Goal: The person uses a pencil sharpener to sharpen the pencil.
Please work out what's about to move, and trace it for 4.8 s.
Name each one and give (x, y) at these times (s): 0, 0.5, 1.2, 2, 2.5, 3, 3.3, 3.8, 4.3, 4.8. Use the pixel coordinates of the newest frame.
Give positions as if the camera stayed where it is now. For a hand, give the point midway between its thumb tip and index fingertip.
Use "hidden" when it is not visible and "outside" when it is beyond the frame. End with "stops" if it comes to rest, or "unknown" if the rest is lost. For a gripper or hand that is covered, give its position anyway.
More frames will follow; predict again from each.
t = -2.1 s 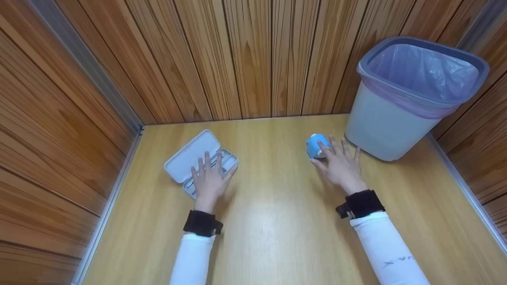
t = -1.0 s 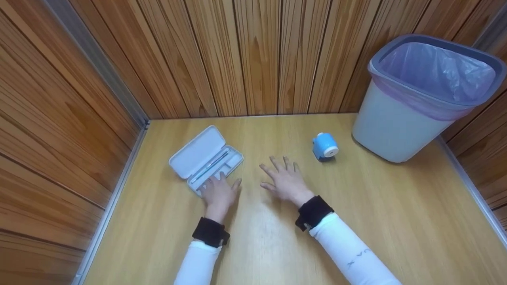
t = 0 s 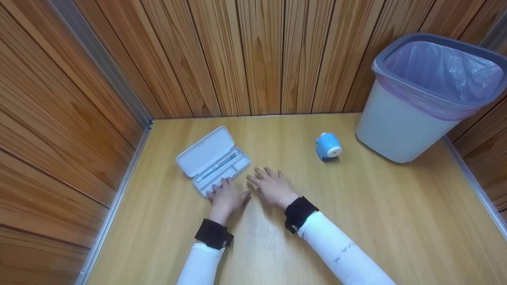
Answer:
light gray pencil case: (214, 162) (229, 162) (236, 163) (244, 168) stops
teal pencil: (215, 168) (232, 168) (240, 168) (246, 176) stops
left hand: (242, 186) (249, 193) (249, 194) (247, 199) (248, 199) (256, 192) unknown
right hand: (256, 183) (257, 183) (261, 188) (263, 199) (263, 201) (277, 185) (296, 171) (317, 152) (322, 149) (326, 152)

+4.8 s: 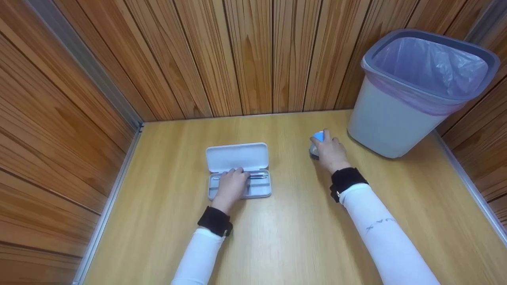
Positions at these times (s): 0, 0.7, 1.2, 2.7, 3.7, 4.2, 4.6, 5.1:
blue hand-crank pencil sharpener: (320, 144) (320, 148) (322, 149) (302, 174) (300, 183) stops
teal pencil: (241, 177) (241, 177) (242, 175) (243, 174) (253, 178) (262, 184) (264, 184) (266, 183)
left hand: (252, 179) (250, 178) (249, 180) (252, 173) (259, 179) (267, 185) (272, 185) (275, 183)
right hand: (319, 150) (323, 148) (322, 151) (301, 175) (294, 182) stops

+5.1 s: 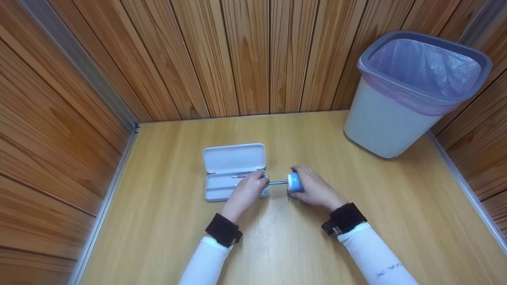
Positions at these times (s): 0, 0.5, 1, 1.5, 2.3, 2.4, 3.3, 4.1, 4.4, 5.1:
blue hand-crank pencil sharpener: (298, 184) (297, 184) (297, 183) (297, 183) (297, 184) (296, 184) (296, 184) (294, 183) (288, 183) (285, 183)
right hand: (294, 182) (296, 183) (296, 184) (294, 185) (294, 184) (294, 184) (293, 183) (291, 183) (285, 184) (282, 184)

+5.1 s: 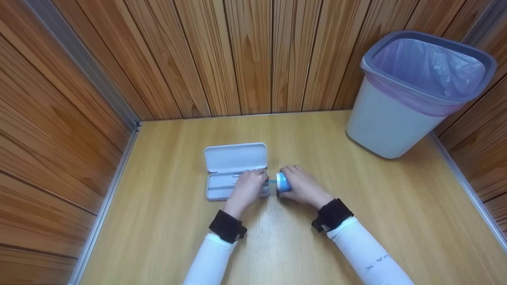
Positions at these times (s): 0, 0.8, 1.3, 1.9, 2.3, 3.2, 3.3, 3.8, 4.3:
left hand: (268, 180) (286, 181) (297, 181) stops
right hand: (284, 183) (312, 189) (310, 193) (312, 192) (313, 186) (312, 178) (311, 177) (309, 169) (307, 165)

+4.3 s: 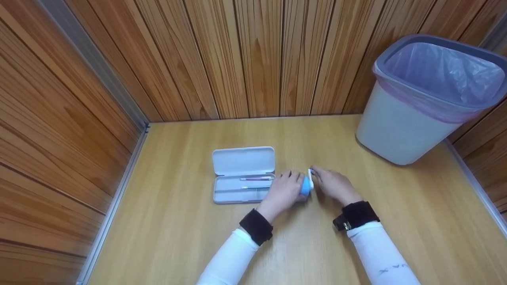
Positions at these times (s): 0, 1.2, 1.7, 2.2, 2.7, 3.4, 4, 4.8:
right hand: (316, 170) (316, 186) (316, 192) (315, 200) (315, 200) (315, 202) (318, 205) (320, 190)

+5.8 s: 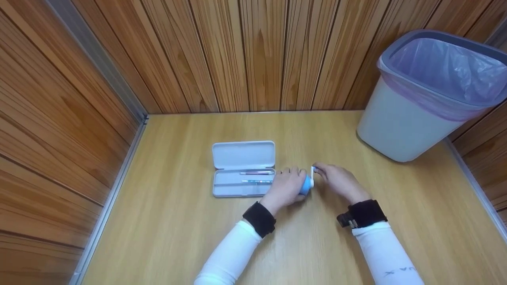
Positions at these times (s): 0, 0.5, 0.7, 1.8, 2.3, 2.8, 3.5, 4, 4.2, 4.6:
right hand: (319, 169) (316, 170) (316, 179) (318, 199) (320, 198) (319, 198) (320, 200) (323, 197) (323, 192) (321, 182)

